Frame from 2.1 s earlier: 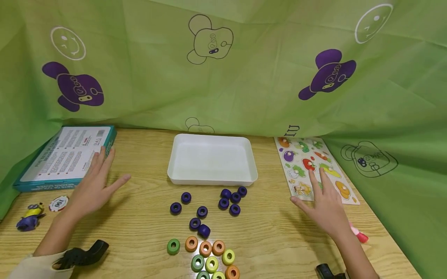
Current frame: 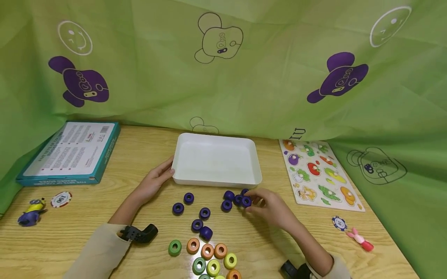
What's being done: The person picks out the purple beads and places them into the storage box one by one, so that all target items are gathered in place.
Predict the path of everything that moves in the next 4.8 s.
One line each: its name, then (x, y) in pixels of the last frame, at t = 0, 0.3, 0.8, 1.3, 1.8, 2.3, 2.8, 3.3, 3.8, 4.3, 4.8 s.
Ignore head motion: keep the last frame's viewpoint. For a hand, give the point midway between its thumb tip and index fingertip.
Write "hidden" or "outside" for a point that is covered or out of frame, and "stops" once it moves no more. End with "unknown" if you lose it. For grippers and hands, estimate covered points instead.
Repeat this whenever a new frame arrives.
purple bead: (247, 201) (249, 185) (238, 173) (237, 176) stops
purple bead: (238, 200) (238, 200) (238, 200) (238, 200) (238, 200) (238, 200) (239, 202) (244, 187) (242, 164) (239, 167) (239, 167)
right hand: (249, 204) (252, 187) (242, 175) (242, 177) (250, 179) (245, 200) (241, 205) (247, 189) (245, 166) (243, 167) (255, 173)

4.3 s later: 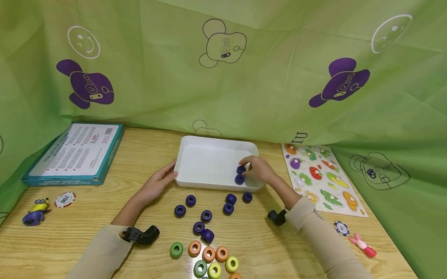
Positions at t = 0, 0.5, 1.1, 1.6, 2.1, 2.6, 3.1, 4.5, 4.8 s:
purple bead: (247, 198) (247, 198) (247, 198) (241, 205) (234, 180) (230, 179) stops
purple bead: (228, 209) (228, 209) (228, 209) (228, 209) (228, 209) (228, 209) (228, 209) (228, 208) (227, 198)
right hand: (245, 170) (257, 176) (254, 202) (245, 207) (238, 182) (233, 180) (237, 180) (229, 213) (229, 200)

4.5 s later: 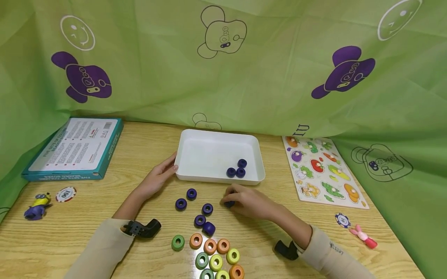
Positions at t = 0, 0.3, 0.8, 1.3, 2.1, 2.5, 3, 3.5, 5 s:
purple bead: (229, 202) (228, 192) (235, 157) (233, 162) stops
purple bead: (232, 193) (232, 193) (232, 193) (232, 193) (232, 193) (228, 182) (223, 169) (218, 173) (219, 173)
purple bead: (207, 209) (207, 209) (207, 209) (207, 209) (207, 209) (207, 209) (207, 209) (207, 209) (212, 196)
right hand: (230, 207) (230, 194) (236, 159) (235, 163) (235, 188) (236, 191) (227, 172) (222, 174) (216, 197)

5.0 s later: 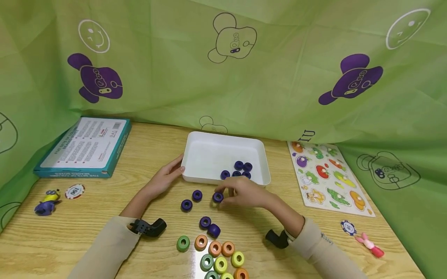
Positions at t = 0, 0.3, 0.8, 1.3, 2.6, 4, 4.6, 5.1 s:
purple bead: (218, 198) (227, 166) stops
purple bead: (214, 230) (214, 230) (214, 230) (214, 230) (218, 226) (214, 175) stops
right hand: (222, 199) (232, 170) (230, 166) (231, 165) (220, 230) (219, 175) (215, 199) (208, 228)

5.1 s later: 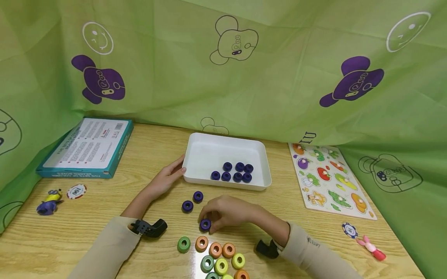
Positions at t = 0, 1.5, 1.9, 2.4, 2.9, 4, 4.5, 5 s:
purple bead: (205, 225) (216, 166) stops
purple bead: (198, 197) (198, 197) (198, 197) (198, 197) (198, 193) (203, 174) stops
right hand: (209, 229) (220, 165) (212, 175) (201, 198) (202, 195) (208, 173) (196, 190) (192, 212)

